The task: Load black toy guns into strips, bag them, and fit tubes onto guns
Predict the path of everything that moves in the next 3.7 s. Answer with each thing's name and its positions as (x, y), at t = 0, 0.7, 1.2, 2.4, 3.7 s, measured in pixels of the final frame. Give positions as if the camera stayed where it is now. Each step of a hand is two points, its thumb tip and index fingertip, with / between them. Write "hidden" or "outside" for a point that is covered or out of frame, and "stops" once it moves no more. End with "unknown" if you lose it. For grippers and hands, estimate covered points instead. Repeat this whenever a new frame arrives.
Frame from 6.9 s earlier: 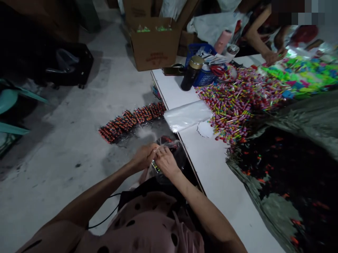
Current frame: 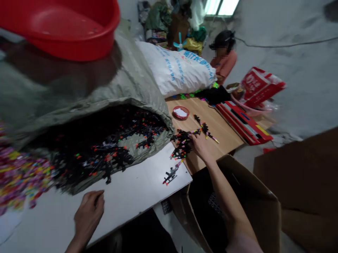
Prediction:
left hand: (100, 195)/(103, 193) (96, 196)/(101, 192) (93, 198)/(100, 194) (66, 164)/(67, 164) (11, 193)/(25, 188)

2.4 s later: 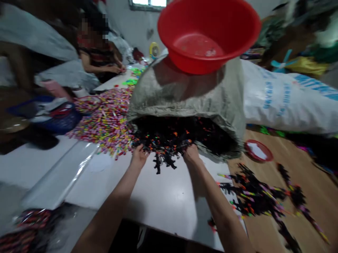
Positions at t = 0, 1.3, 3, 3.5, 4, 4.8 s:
handful of pink and yellow tubes: hidden (113, 140) hidden (144, 184) (147, 188) (148, 199)
black toy gun with orange tip: hidden hidden hidden (167, 160) (174, 195) (175, 213)
left hand: (141, 144)/(141, 145) (112, 145)/(117, 146) unknown
right hand: (181, 148)/(181, 147) (150, 172)/(147, 166) (134, 173)/(136, 167) (168, 154)/(170, 146) (171, 193)/(171, 191) (161, 204)/(162, 204)

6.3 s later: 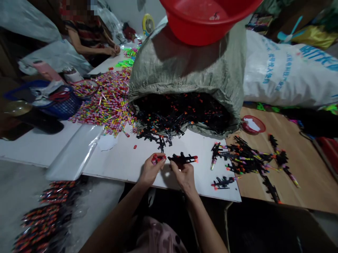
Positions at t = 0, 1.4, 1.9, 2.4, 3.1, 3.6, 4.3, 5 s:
handful of pink and yellow tubes: (157, 160) (164, 165) (155, 157) (155, 152) (161, 154) (161, 168) (147, 157) (153, 161)
black toy gun with orange tip: (183, 160) (181, 155) (221, 153) (221, 153) hidden hidden hidden hidden
black toy gun with orange tip: hidden hidden (169, 137) (178, 153) (179, 154) (178, 159) hidden hidden
black toy gun with orange tip: hidden hidden hidden (161, 142) (161, 142) (161, 142) (165, 150) (173, 161)
left hand: (165, 160)/(165, 156) (168, 164)/(168, 159) (160, 153)/(157, 150) (162, 153)/(159, 149) (164, 155)/(167, 150) (162, 169)/(168, 161) (151, 156)/(151, 154) (158, 159)/(160, 156)
right hand: (169, 161)/(168, 164) (169, 156)/(171, 164) (170, 143)/(173, 134) (165, 154)/(165, 157) (167, 154)/(166, 155) (168, 161)/(168, 162) (168, 157)/(166, 151) (161, 160)/(162, 160)

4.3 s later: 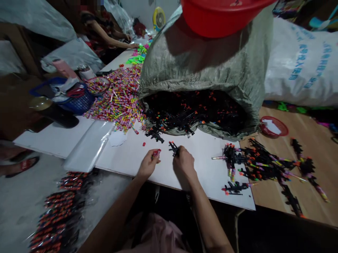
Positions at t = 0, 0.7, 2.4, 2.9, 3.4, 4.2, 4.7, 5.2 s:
handful of pink and yellow tubes: (156, 155) (162, 160) hidden hidden hidden hidden hidden hidden
black toy gun with orange tip: (174, 149) (184, 162) hidden hidden hidden hidden hidden hidden
handful of pink and yellow tubes: hidden hidden hidden (122, 125) (144, 132) (164, 160) (167, 165) (176, 167)
black toy gun with orange tip: hidden hidden hidden hidden (183, 158) (188, 164) (193, 165) (195, 157)
left hand: (160, 154)/(160, 152) (168, 158)/(170, 155) (126, 124)/(130, 124) (122, 127)/(125, 124) (148, 131)/(149, 132) (171, 159)/(173, 153) (175, 165)/(176, 162) (179, 167)/(179, 164)
right hand: (177, 156)/(175, 150) (171, 160)/(172, 160) unknown

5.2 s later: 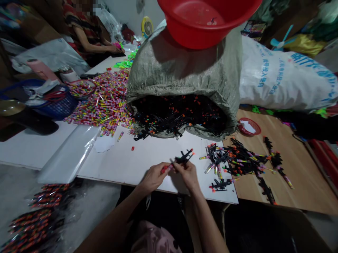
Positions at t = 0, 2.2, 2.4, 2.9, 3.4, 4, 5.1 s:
handful of pink and yellow tubes: (165, 169) (155, 156) (160, 159) (165, 151) (157, 150) (163, 159) hidden
black toy gun with orange tip: hidden hidden hidden (172, 127) (164, 150) (181, 160) hidden
left hand: (168, 169)/(168, 167) (160, 158)/(160, 154) (164, 157)/(163, 156) (169, 150)/(169, 150) (163, 149)/(162, 146) (165, 159)/(169, 153) (128, 142)/(130, 137)
right hand: (180, 161)/(181, 162) (191, 137)/(196, 132) (168, 132)/(171, 128) (170, 130)/(172, 123) (156, 158)/(157, 152) (168, 160)/(171, 157) (188, 144)/(195, 139)

